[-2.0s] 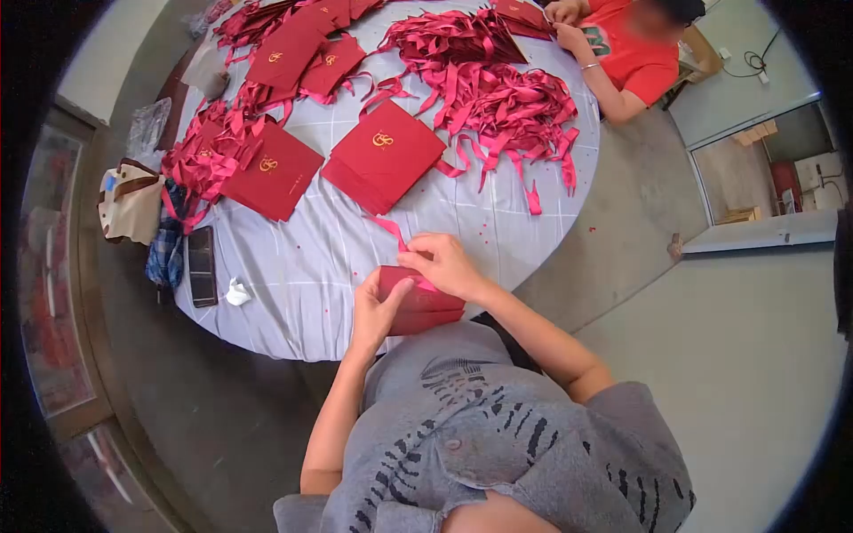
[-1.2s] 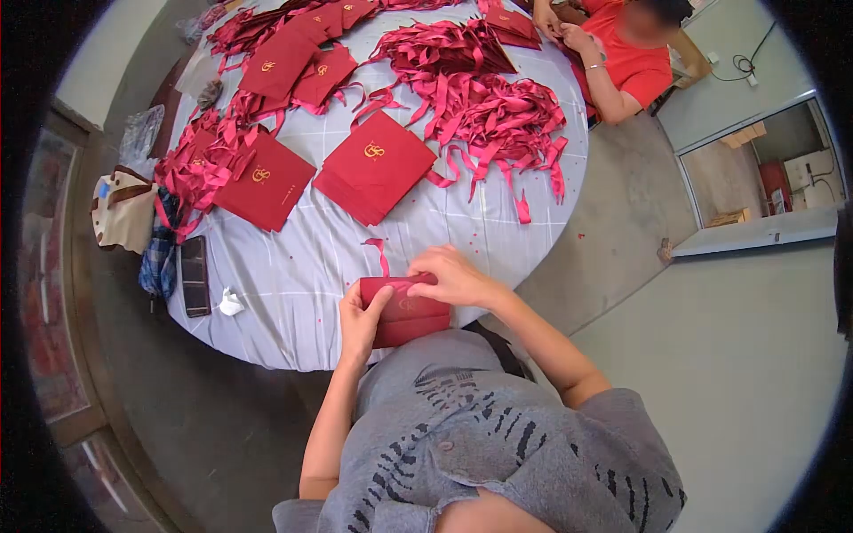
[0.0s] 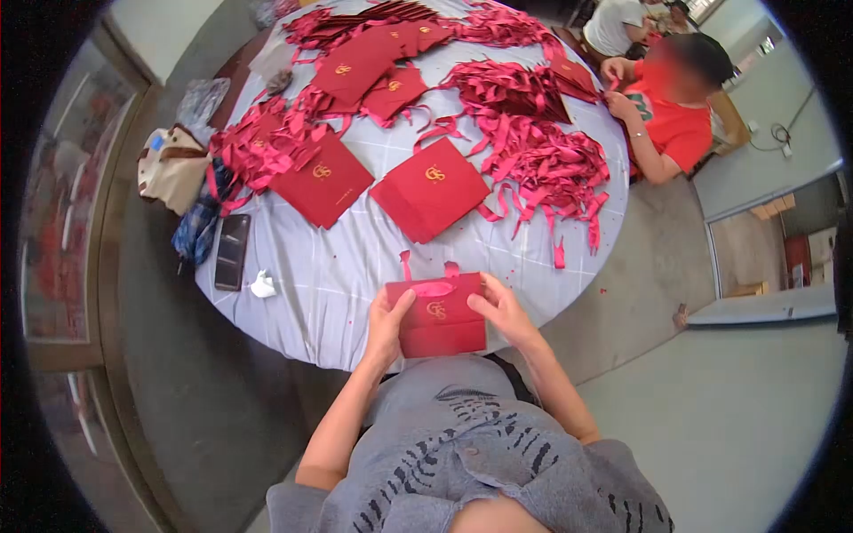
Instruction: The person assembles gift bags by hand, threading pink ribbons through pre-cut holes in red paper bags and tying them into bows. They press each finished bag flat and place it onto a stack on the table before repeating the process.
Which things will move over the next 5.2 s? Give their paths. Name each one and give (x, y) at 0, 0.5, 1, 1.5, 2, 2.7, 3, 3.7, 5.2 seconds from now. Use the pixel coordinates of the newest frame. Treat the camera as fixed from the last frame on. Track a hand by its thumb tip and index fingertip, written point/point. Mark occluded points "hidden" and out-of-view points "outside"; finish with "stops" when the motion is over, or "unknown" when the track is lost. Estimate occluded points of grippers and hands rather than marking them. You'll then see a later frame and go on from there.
red paper gift bag: (437, 317) (448, 290) (441, 292) (452, 290) (459, 294) (445, 294) (448, 303) (437, 301) (451, 298)
pink ribbon: (431, 286) (392, 273) (390, 269) (401, 264) (405, 276) (387, 284) (393, 288) (375, 281) (387, 285)
pink ribbon: hidden hidden hidden (549, 232) (547, 234) (508, 252) (510, 286) (477, 279) (471, 318)
left hand: (412, 291)/(413, 286) (409, 298)/(398, 283) (403, 300)/(398, 274) (409, 296)/(414, 271) (417, 308)/(424, 286) (403, 315)/(413, 296) (402, 318)/(415, 301) (389, 301)/(391, 291) (412, 312)/(412, 297)
right hand: (471, 291)/(465, 277) (432, 321)/(432, 297) (562, 258)/(568, 257) (553, 253)/(557, 249) (549, 247)/(551, 236) (521, 259)/(524, 254) (516, 295)/(514, 276) (467, 289)/(462, 279) (429, 315)/(440, 315)

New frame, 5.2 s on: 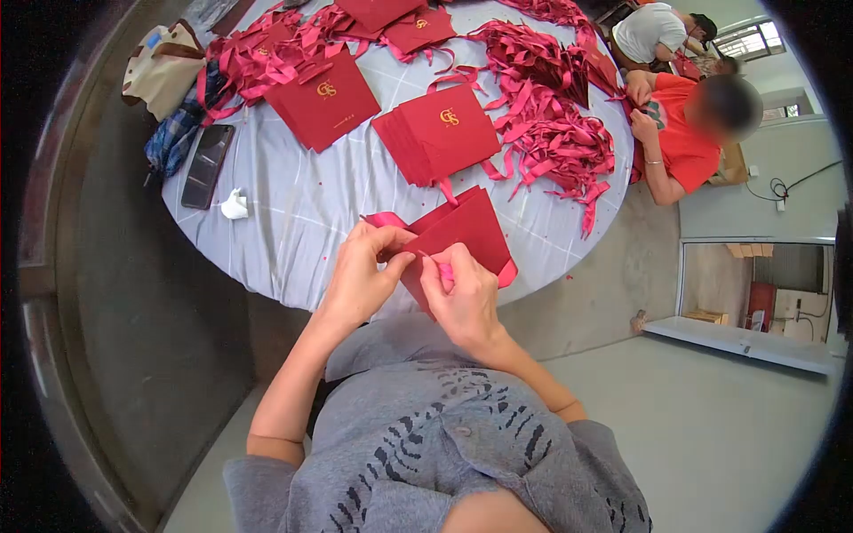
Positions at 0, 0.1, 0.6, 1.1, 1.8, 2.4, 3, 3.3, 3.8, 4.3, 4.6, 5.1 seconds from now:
red paper gift bag: (456, 248) (456, 245) (459, 224) (453, 227) (435, 257) (441, 254) (439, 259) (442, 254) (438, 253) (427, 240) (419, 249) (414, 246)
pink ribbon: (386, 221) (387, 221) (388, 220) (394, 221) (392, 240) (391, 236) (393, 260) (397, 259) (393, 257) (367, 226) (355, 212) (351, 202)
pink ribbon: (475, 274) (476, 274) (449, 263) (442, 260) (449, 275) (442, 277) (438, 263) (440, 260) (430, 252) (411, 246) (422, 252) (438, 224)
left hand: (410, 257)/(412, 240) (408, 256)/(413, 240) (414, 254)/(421, 236) (412, 260)/(421, 239) (413, 267)/(416, 252) (405, 266)/(422, 246) (412, 289)/(435, 270) (421, 282)/(449, 258) (430, 276)/(444, 259) (401, 242)/(401, 235) (378, 231)/(379, 227) (377, 221)/(376, 211)
right hand: (428, 263)/(441, 265) (429, 261)/(441, 263) (427, 251)/(436, 257) (422, 254)/(429, 250) (430, 247)/(433, 250) (427, 242)/(426, 239) (414, 209)/(416, 208) (403, 204)/(409, 200) (378, 200)/(381, 195) (429, 266)/(436, 253) (459, 272)/(460, 274) (498, 231)/(493, 222)

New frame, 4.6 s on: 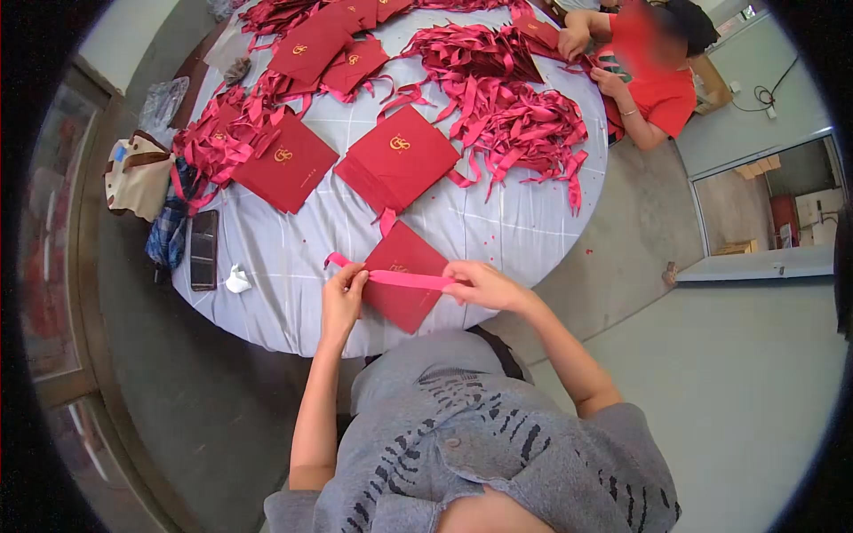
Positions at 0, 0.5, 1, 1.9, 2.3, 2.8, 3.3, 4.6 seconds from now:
red paper gift bag: (405, 277) (401, 275) (405, 274) (431, 282) (436, 283) (429, 267) (429, 276) (434, 284)
pink ribbon: (337, 260) (332, 251) (328, 256) hidden hidden (355, 272) (359, 291) (360, 296)
pink ribbon: (407, 280) (412, 250) (425, 263) (430, 296) (433, 302) (441, 297) hidden (447, 308)
left hand: (363, 271)/(363, 266) (359, 262)/(357, 253) (381, 246)/(378, 235) (415, 256)/(424, 246) (420, 263)/(430, 249) (423, 269)/(428, 252) (422, 278)/(424, 263) (417, 285)/(428, 266)
right hand: (445, 290)/(448, 290) (467, 241)/(461, 233) (433, 243)/(427, 241) (443, 269)/(449, 270) (444, 266)/(449, 269) (439, 263)/(448, 266) (436, 273)/(442, 276) (444, 273)/(450, 266)

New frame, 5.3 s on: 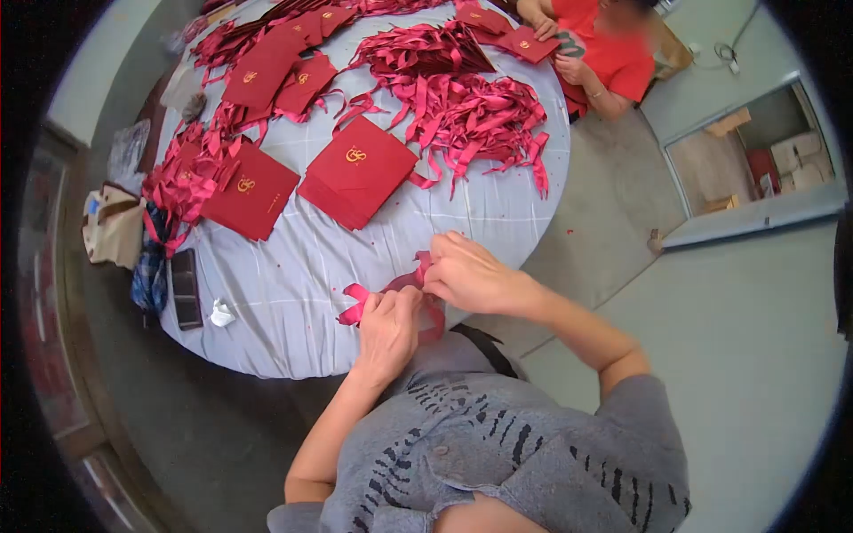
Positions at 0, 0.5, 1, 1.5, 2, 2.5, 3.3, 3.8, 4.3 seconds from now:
red paper gift bag: (411, 301) (423, 299) (431, 292) (432, 292) (434, 291) (432, 294) (433, 299) (418, 292) (409, 311)
pink ribbon: (435, 317) (443, 322) (435, 251) (416, 266) (433, 239) (435, 235) (418, 248) (420, 269) (404, 284)
left hand: (417, 306)/(415, 294) (421, 309)/(425, 298) (424, 306)/(431, 300) (431, 306)/(430, 300) (432, 310)/(432, 302) (428, 313)/(430, 304) (429, 303)/(424, 301) (361, 291)/(365, 299) (339, 239)/(364, 245)
right hand: (429, 281)/(434, 280) (426, 284)/(425, 280) (429, 208)/(432, 202) (433, 259)/(440, 267) (433, 245)/(424, 246) (432, 236)/(424, 241) (417, 274)/(410, 276) (447, 233)/(441, 245) (424, 247)/(431, 259)

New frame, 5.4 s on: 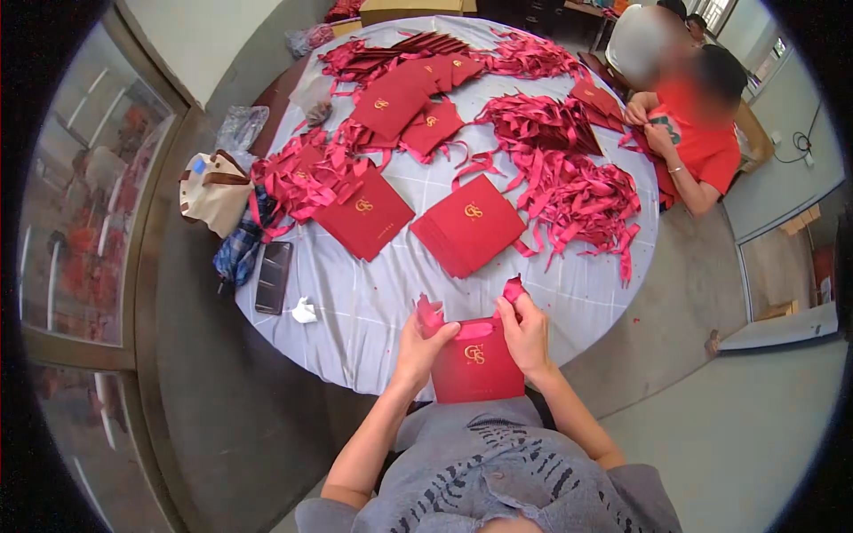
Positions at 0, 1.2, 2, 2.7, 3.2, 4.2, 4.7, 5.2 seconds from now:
stack of red bags with ribbon handles: (350, 207) (357, 210) (326, 183) (337, 190) stops
red paper gift bag: (472, 223) (472, 223) (472, 223) (472, 223) (490, 237) (528, 306) (526, 316) (532, 312)
left hand: (454, 325)/(436, 305) (350, 212)/(322, 207) (319, 183)/(293, 184) (372, 209)/(344, 196) (474, 244)/(473, 211) (497, 323)/(524, 308) (517, 338)/(522, 328) (524, 337)/(525, 328)
right hand: (502, 298)/(505, 305) (524, 324)/(522, 319) (524, 325)/(522, 320) (524, 326)/(523, 320) (528, 325)/(525, 320) (560, 318)/(558, 305) (548, 319)/(554, 311) (590, 292)/(587, 284)

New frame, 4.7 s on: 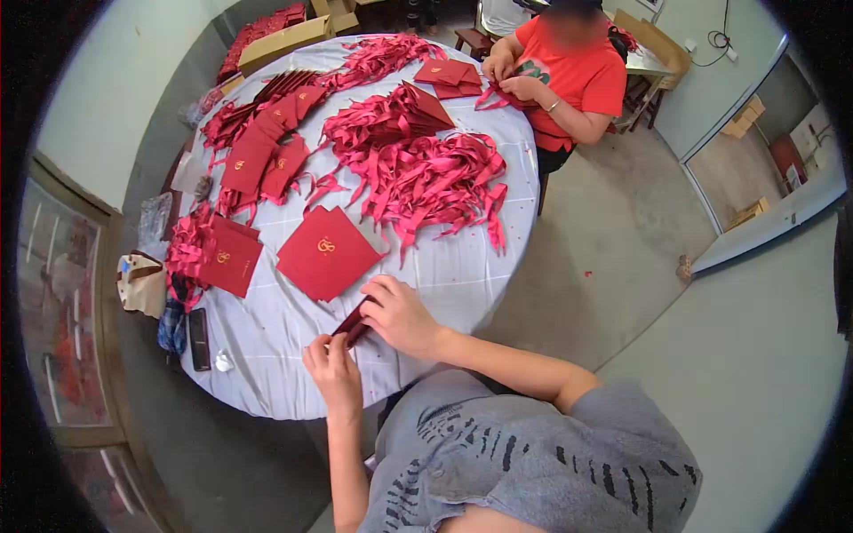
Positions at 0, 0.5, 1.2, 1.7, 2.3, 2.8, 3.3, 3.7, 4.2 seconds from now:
red paper gift bag: (355, 322) (360, 317) (366, 313) (388, 304) (390, 306) (377, 303) stops
pink ribbon: hidden hidden (394, 253) (407, 277) (409, 285) (398, 325) (416, 314) stops
left hand: (343, 347)/(342, 336) (347, 345)/(344, 337) (329, 343)/(331, 340) (350, 338)/(354, 330) (358, 339)/(364, 332) (374, 338)/(365, 326) (381, 346)/(374, 329) stops
right hand: (368, 321)/(369, 313) (400, 283)/(389, 278) (399, 254)/(397, 247) (372, 321)/(369, 315) (376, 325)/(375, 318) (385, 328)/(389, 321) (388, 331)/(396, 335) (382, 330)/(386, 337) (383, 335)/(388, 329)

